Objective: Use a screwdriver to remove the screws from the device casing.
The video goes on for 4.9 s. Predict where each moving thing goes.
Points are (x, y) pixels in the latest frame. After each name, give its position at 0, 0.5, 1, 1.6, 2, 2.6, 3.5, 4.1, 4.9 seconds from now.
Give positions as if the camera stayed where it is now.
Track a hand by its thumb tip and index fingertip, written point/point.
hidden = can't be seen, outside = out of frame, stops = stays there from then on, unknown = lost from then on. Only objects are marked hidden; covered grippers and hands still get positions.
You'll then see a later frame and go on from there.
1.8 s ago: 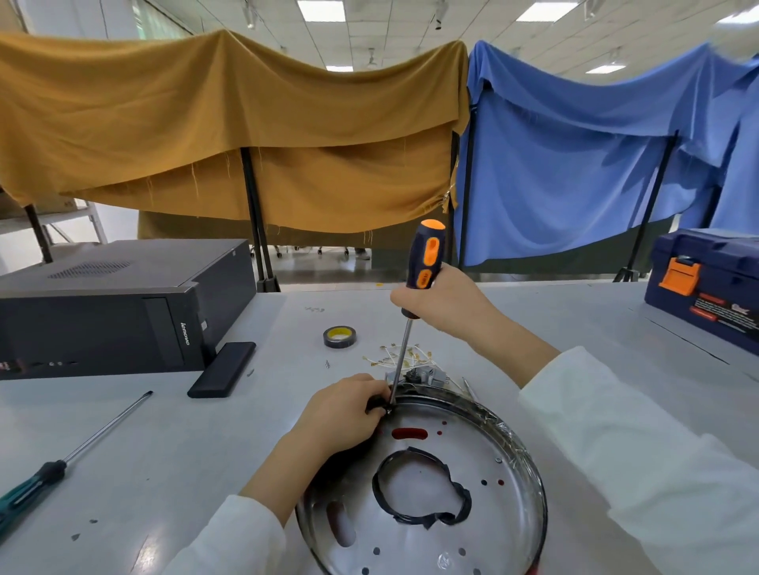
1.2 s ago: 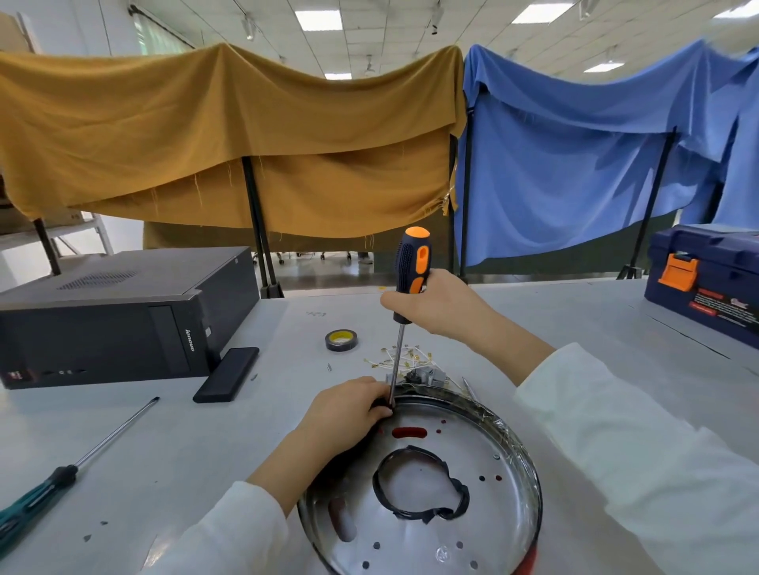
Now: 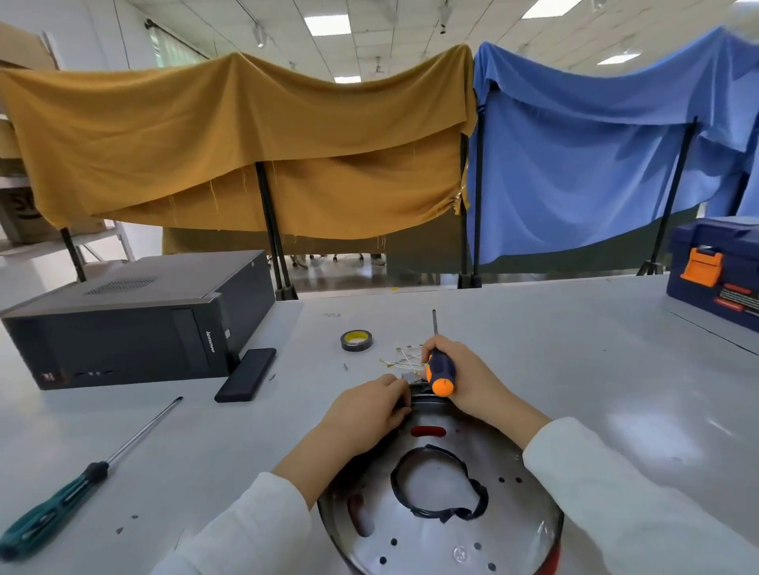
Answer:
navy and orange screwdriver: (440, 362) (434, 386) (433, 385) (431, 389) (431, 387) (437, 366) (462, 380) (459, 376) (467, 306)
round perforated metal plate: (440, 488) (441, 499) (438, 494) (439, 493) (440, 493) (438, 488) (430, 490) (424, 482) (433, 487)
red plastic ring casing: (550, 561) outside outside hidden hidden outside outside outside (334, 568)
small metal screw: hidden hidden (391, 367) hidden hidden (338, 374) stops
left hand: (408, 402)/(404, 396) (404, 402)/(394, 393) (390, 370)/(382, 369) (340, 377)/(332, 380) (343, 371)/(337, 374) (408, 384)/(410, 381) (368, 409)/(365, 383) (347, 403)/(348, 401) (389, 401)/(394, 394)
right hand: (437, 382)/(422, 366) (424, 399)/(417, 385) (428, 398)/(419, 385) (427, 398)/(418, 384) (428, 398)/(418, 383) (432, 384)/(421, 367) (463, 397)/(445, 387) (458, 394)/(442, 379) (442, 305)/(465, 338)

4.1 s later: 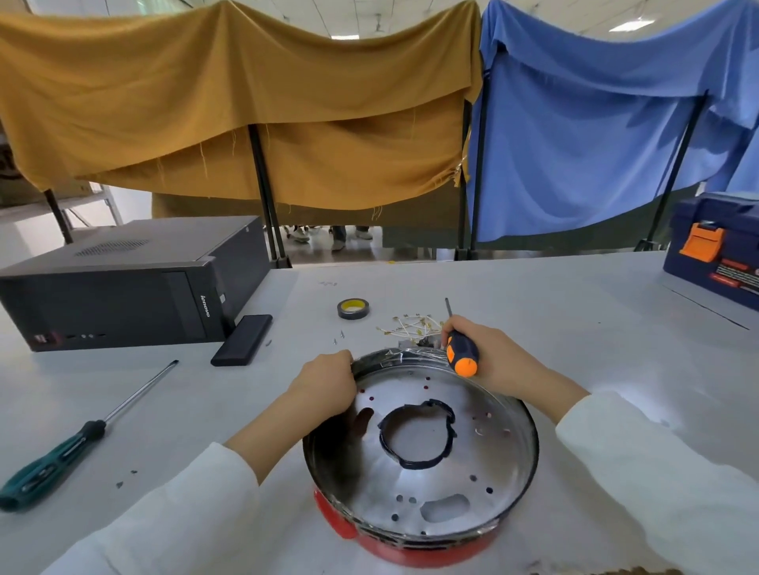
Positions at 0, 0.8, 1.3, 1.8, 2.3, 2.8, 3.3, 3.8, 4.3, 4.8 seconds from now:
navy and orange screwdriver: (458, 343) (469, 271) (468, 274) (466, 280) (461, 281) (424, 254) (410, 252) (410, 256) (425, 252) (428, 253)
red plastic ring casing: (409, 552) (331, 521) (333, 524) (337, 530) (335, 530) (326, 517) (326, 520) stops
left hand: (344, 367)/(345, 366) (387, 366)/(392, 360) (387, 366)/(391, 361) (387, 365)/(390, 362) (387, 366)/(389, 361) stops
right hand: (455, 360)/(440, 346) (445, 270)/(465, 304) (440, 270)/(463, 296) (440, 274)/(463, 296) (434, 274)/(461, 296) (403, 258)/(423, 260) (381, 243)/(391, 236) (378, 254)/(400, 254) (392, 241)/(417, 241) (394, 220)/(410, 235)

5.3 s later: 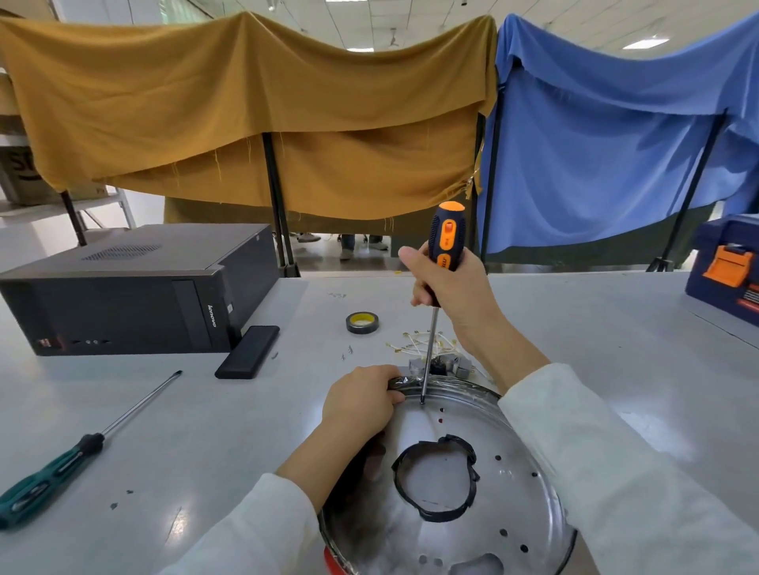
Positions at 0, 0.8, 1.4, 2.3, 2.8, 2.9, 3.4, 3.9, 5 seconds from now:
navy and orange screwdriver: (441, 272) (440, 272) (435, 271) (428, 280) (456, 273) (451, 274) (434, 281) (446, 274) (442, 269)
right hand: (402, 253)/(419, 260) (406, 239)/(431, 255) (408, 248)/(426, 253) (393, 271)/(409, 285) (428, 241)/(443, 257) (420, 250)/(433, 265) (401, 251)/(425, 265) (412, 263)/(432, 267) (420, 258)/(440, 250)

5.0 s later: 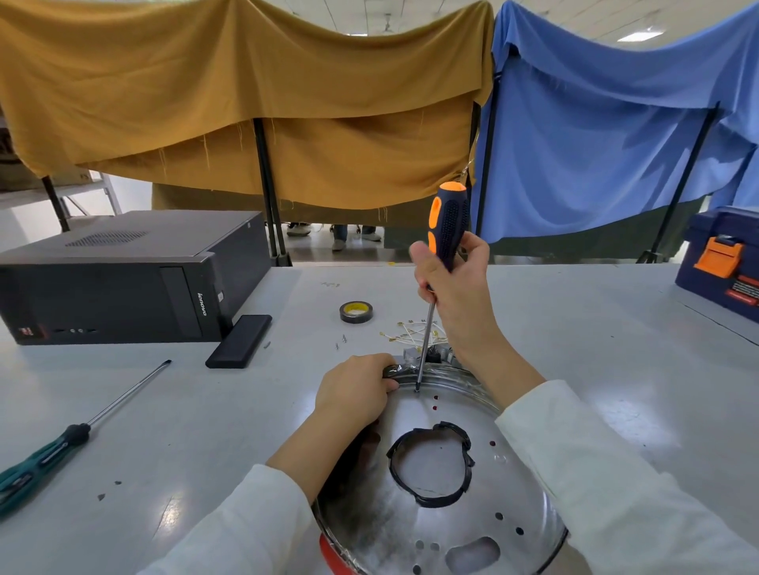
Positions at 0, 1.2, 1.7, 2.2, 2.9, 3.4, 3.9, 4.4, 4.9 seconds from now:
right hand: (418, 243)/(438, 235) (424, 244)/(432, 244) (419, 246)/(439, 242) (417, 243)/(442, 245) (430, 238)/(419, 242) (423, 243)/(418, 239) (415, 254)/(435, 255) (425, 269)/(449, 280) (420, 272)/(437, 271)

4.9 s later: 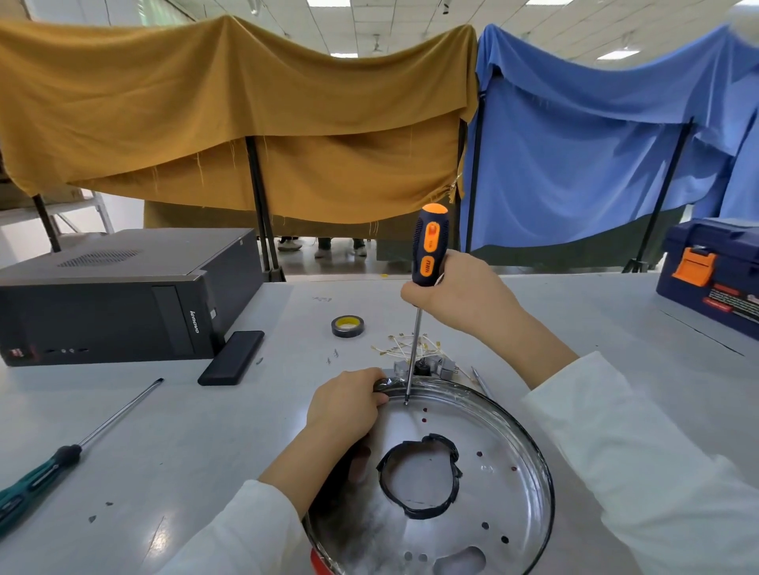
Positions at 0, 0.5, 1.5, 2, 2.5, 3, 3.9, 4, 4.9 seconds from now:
navy and orange screwdriver: (425, 276) (435, 276) (526, 256) (512, 286) (423, 354) (423, 342) (508, 326) (519, 348) (539, 398)
red plastic ring casing: (318, 563) (317, 563) (312, 561) (314, 562) hidden hidden hidden hidden outside
small metal screw: (406, 403) (406, 403) (403, 373) hidden hidden hidden (334, 360) stops
left hand: (381, 385)/(384, 378) (381, 385)/(397, 366) (406, 372)/(403, 373) (339, 375)/(342, 378) (327, 364)/(334, 364) (324, 351)/(328, 354) (383, 376)/(386, 380) (379, 387)/(384, 389) (374, 387)/(377, 399)
right hand: (405, 289)/(422, 287) (413, 281)/(431, 291) (463, 266)/(484, 284) (439, 303)/(432, 293) (418, 392)/(404, 376) (415, 397)/(403, 377) (505, 292)/(485, 333) (491, 337)/(487, 340) (488, 357)/(496, 381)

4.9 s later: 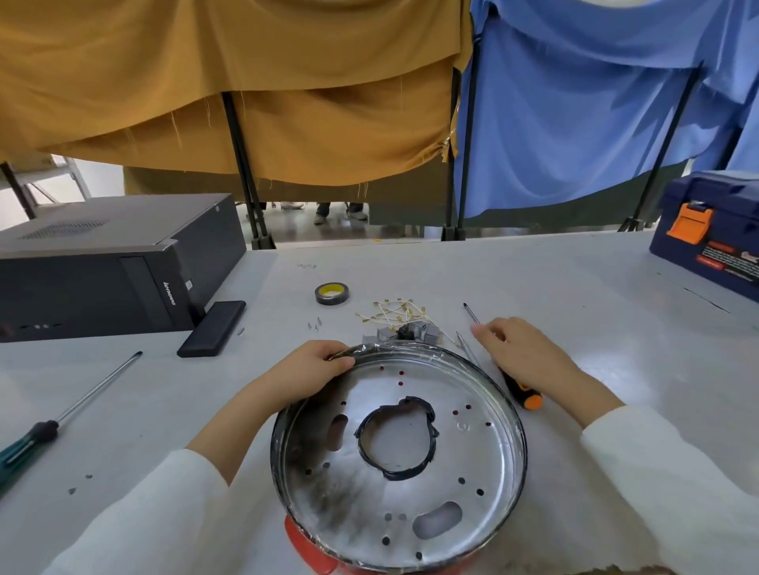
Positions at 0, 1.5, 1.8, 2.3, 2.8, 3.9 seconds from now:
navy and orange screwdriver: (506, 369) (460, 354) stops
round perforated metal plate: (398, 448) (469, 399) (480, 415) (451, 432) (457, 441) (490, 463)
red plastic ring casing: (313, 554) (269, 432) (271, 425) (245, 427) (251, 429) (269, 440)
left hand: (353, 355)/(357, 367) (193, 388)/(222, 363) (196, 381)/(224, 357) (177, 380)/(211, 356) (183, 382)/(215, 357) (208, 387)/(237, 363)
right hand: (470, 322)/(479, 346) (530, 360)/(543, 381) (535, 356)/(554, 373) (500, 370)/(510, 380) (505, 343)/(531, 352) (517, 363)/(507, 370)

